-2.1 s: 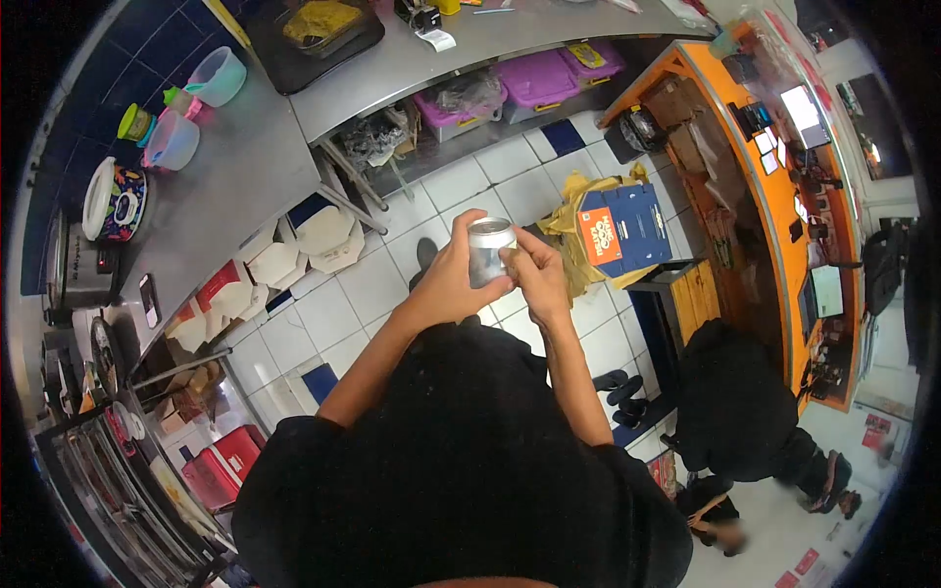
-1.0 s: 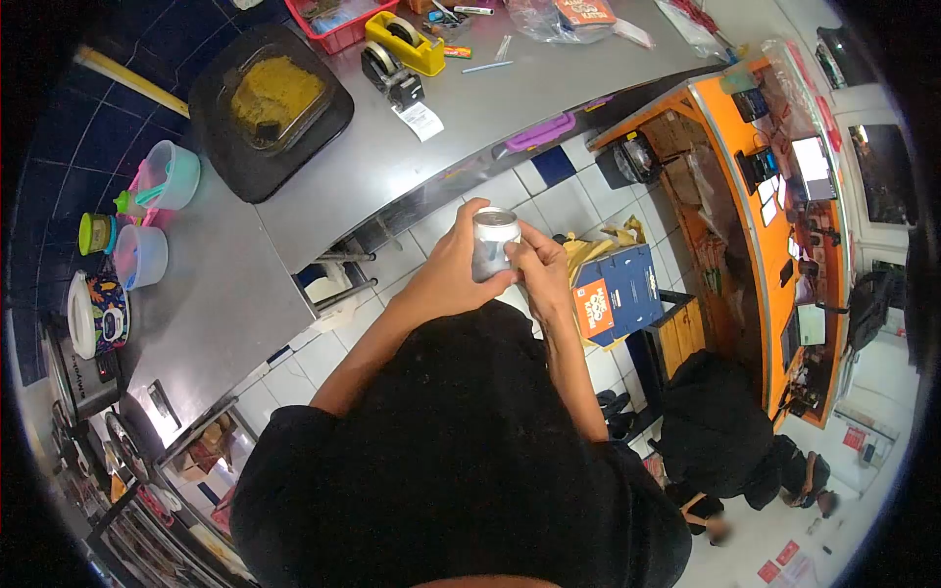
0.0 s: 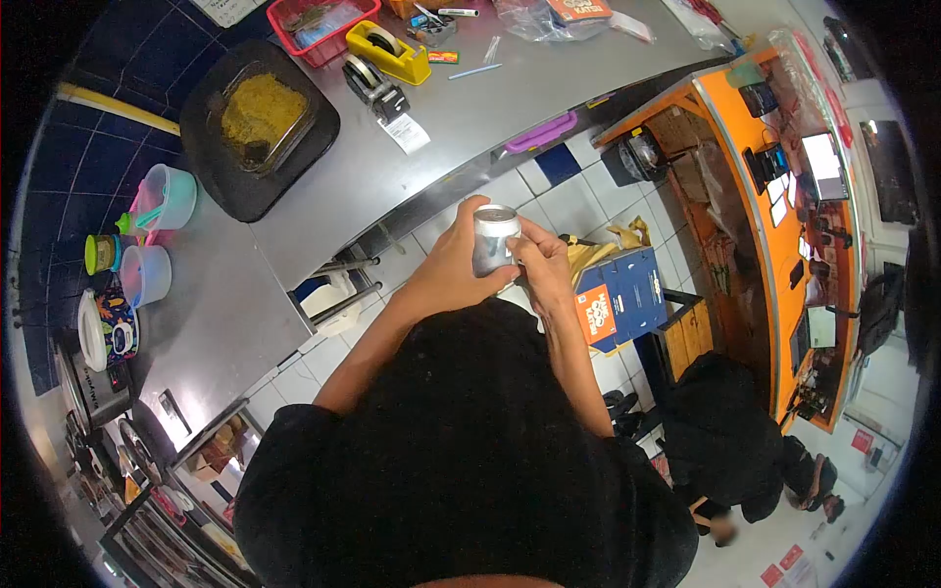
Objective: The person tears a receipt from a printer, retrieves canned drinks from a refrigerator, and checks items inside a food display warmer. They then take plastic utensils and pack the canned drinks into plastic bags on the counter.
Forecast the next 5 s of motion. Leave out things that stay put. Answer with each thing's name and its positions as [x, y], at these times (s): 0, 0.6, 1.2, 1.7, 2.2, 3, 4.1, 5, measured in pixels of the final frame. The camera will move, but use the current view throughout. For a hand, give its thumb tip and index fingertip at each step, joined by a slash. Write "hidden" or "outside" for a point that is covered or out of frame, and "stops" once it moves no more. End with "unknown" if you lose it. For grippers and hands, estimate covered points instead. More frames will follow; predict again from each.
silver drink can with label: [496, 240] [505, 245] [503, 258] [502, 276] [508, 279] [512, 277] [533, 274] [542, 283]
left hand: [513, 274]/[487, 199] [522, 278]/[498, 204] [518, 292]/[503, 220] [512, 311]/[502, 242] [518, 315]/[507, 251] [521, 313]/[514, 248] [537, 299]/[535, 240] [539, 309]/[542, 248]
right hand: [507, 240]/[502, 216] [516, 249]/[510, 223] [536, 279]/[530, 254] [538, 293]/[529, 278] [536, 292]/[533, 277] [539, 283]/[540, 274] [559, 297]/[560, 281] [572, 301]/[575, 290]

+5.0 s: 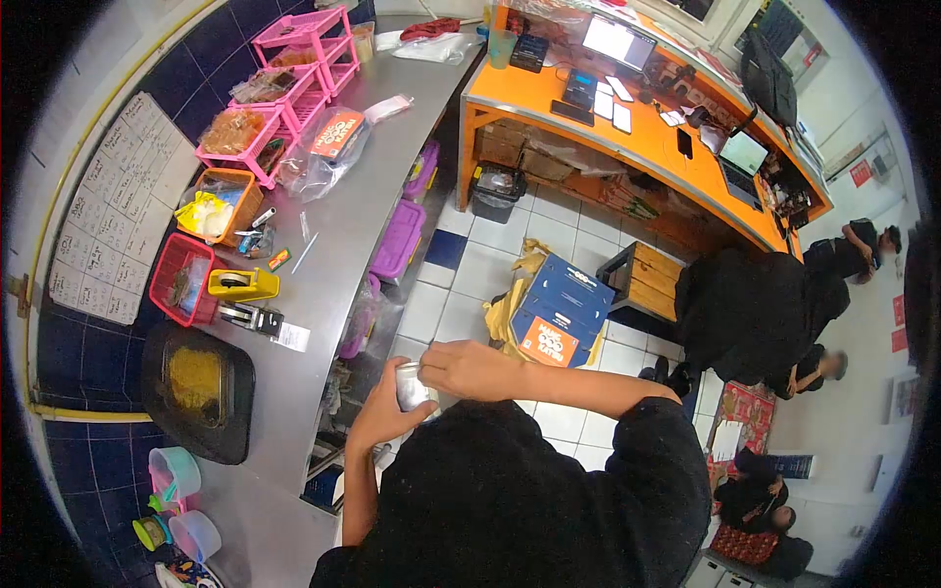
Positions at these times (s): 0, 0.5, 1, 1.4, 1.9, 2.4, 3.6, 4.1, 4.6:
silver drink can with label: [415, 388] [432, 369] [435, 274] [422, 179] [460, 117] [515, 77] [535, 80] stops
left hand: [432, 406]/[405, 361] [448, 385]/[426, 343] [444, 300]/[427, 259] [430, 206]/[424, 179] [467, 129]/[456, 116] [518, 86]/[504, 76] [537, 88]/[525, 80] stops
right hand: [440, 386]/[436, 377] [454, 366]/[451, 354] [450, 273]/[455, 266] [436, 189]/[444, 184] [578, 108]/[582, 106] [629, 110]/[631, 112] [637, 139]/[640, 142] [632, 126]/[629, 118] [633, 119]/[628, 110]

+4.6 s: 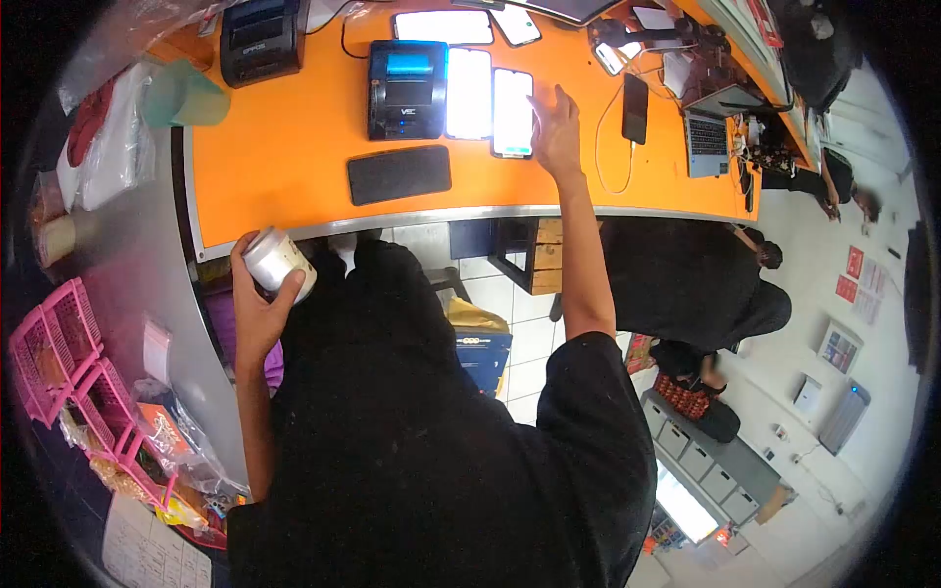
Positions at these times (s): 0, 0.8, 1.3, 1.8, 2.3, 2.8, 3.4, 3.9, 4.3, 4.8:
silver drink can with label: [278, 265] [284, 253] [207, 353] [223, 472] [246, 496] hidden hidden hidden hidden hidden
left hand: [297, 272]/[257, 233] [301, 264]/[265, 221] [224, 345]/[187, 348] [228, 454]/[215, 472] [256, 491]/[249, 503] [405, 568]/[393, 563] [499, 568]/[493, 561] [558, 533]/[557, 527] [571, 487]/[571, 484] [608, 494]/[608, 491]
right hand: [540, 118]/[531, 95] [574, 186]/[579, 173] [452, 253]/[454, 243] [304, 339]/[299, 335] [276, 489]/[273, 483] [399, 562]/[401, 556] [501, 563]/[501, 550] [569, 535]/[565, 526] [563, 522]/[559, 518] [615, 512]/[615, 510]

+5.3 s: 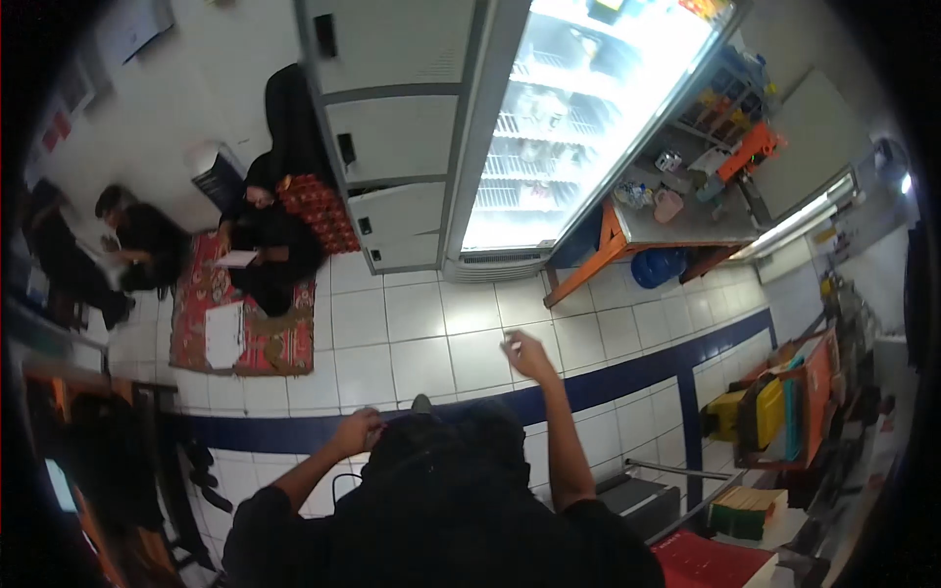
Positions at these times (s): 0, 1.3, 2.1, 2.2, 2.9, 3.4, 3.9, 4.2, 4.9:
smartphone in red case: hidden [385, 373] [443, 176] [460, 167] [479, 130] [480, 127] [478, 141] [488, 136] [494, 146]
glass refrigerator door: [581, 118] [586, 76] [657, 201] [662, 209] [662, 121] stops
left hand: [379, 434]/[380, 427] [403, 352]/[406, 356] [448, 194]/[441, 172] [462, 185]/[452, 158] [485, 146]/[464, 119] [488, 141]/[464, 117] [496, 142]/[476, 138] [494, 129]/[482, 139] [496, 137]/[491, 150]
right hand: [500, 343]/[505, 332] [493, 115]/[502, 112] [590, 291]/[614, 283] [596, 300]/[620, 293] [580, 124]/[586, 121] [569, 125]/[576, 115] [569, 118]/[577, 107] [567, 116]/[577, 103] [591, 128]/[611, 133]

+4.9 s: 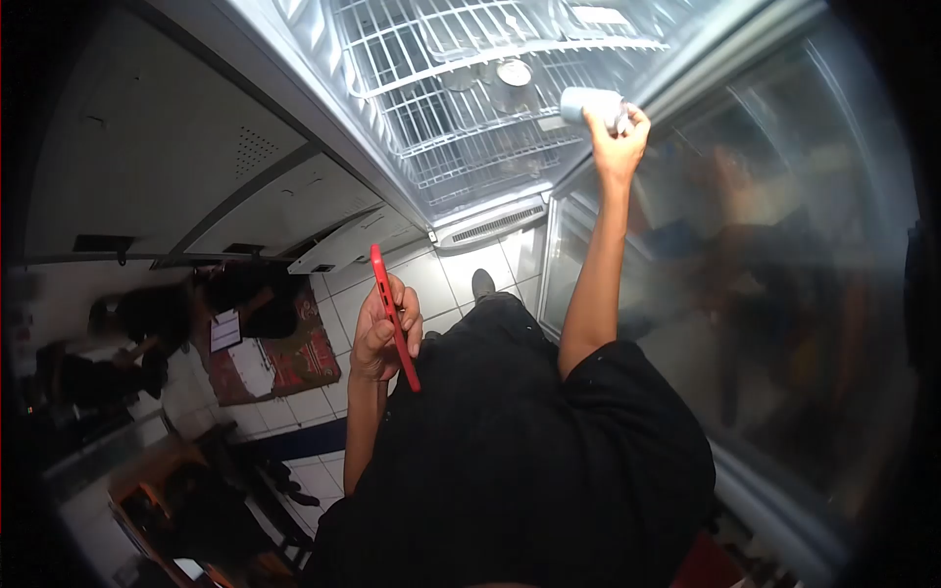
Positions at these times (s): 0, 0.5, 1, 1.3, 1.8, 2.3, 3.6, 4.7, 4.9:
silver drink can with label: [593, 107] [557, 395] [598, 425] [601, 420] [555, 428] [473, 354] outside outside outside
smartphone in red case: [394, 318] [403, 386] [448, 381] [463, 387] [406, 387] [315, 403] outside outside outside
glass refrigerator door: [750, 279] [750, 279] [713, 283] [721, 286] [709, 255] [578, 130] hidden hidden hidden
left hand: [386, 327]/[397, 299] [395, 380]/[419, 332] [442, 370]/[450, 331] [454, 375]/[465, 337] [406, 393]/[403, 348] [335, 403]/[312, 375] outside outside outside
right hand: [585, 110]/[623, 106] [558, 400]/[585, 375] [595, 430]/[637, 395] [600, 428]/[626, 388] [555, 439]/[570, 389] [475, 365]/[472, 288] outside outside outside

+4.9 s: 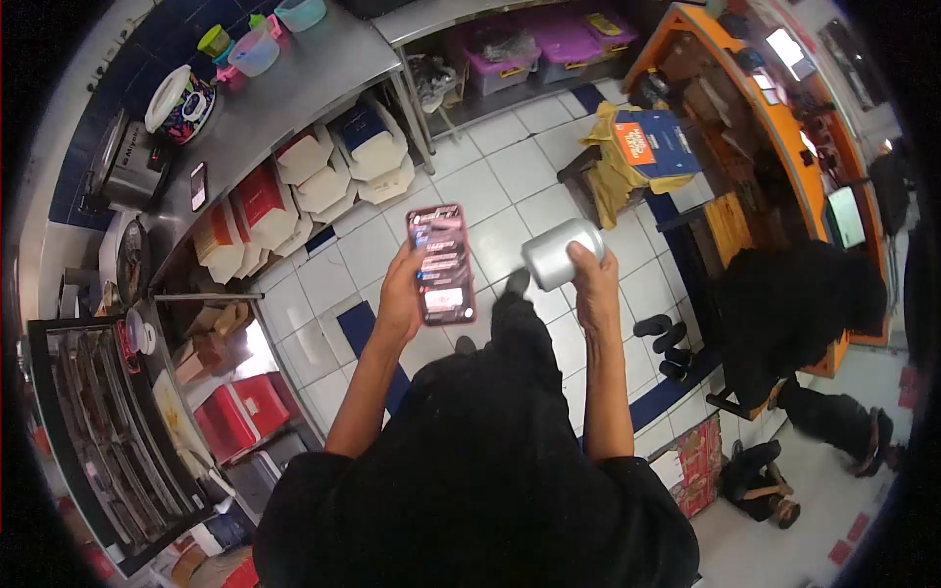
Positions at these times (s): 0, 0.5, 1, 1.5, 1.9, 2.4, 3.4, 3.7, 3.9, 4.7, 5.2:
silver drink can with label: [562, 253] [595, 97] [561, 11] outside outside outside outside outside outside outside outside
smartphone in red case: [443, 265] [484, 54] outside outside outside outside stops
left hand: [421, 247]/[438, 228] [476, 48]/[478, 43] outside outside outside outside outside outside outside outside outside
right hand: [571, 242]/[568, 232] [605, 79]/[595, 90] outside/[565, 12] outside outside outside outside outside outside stops

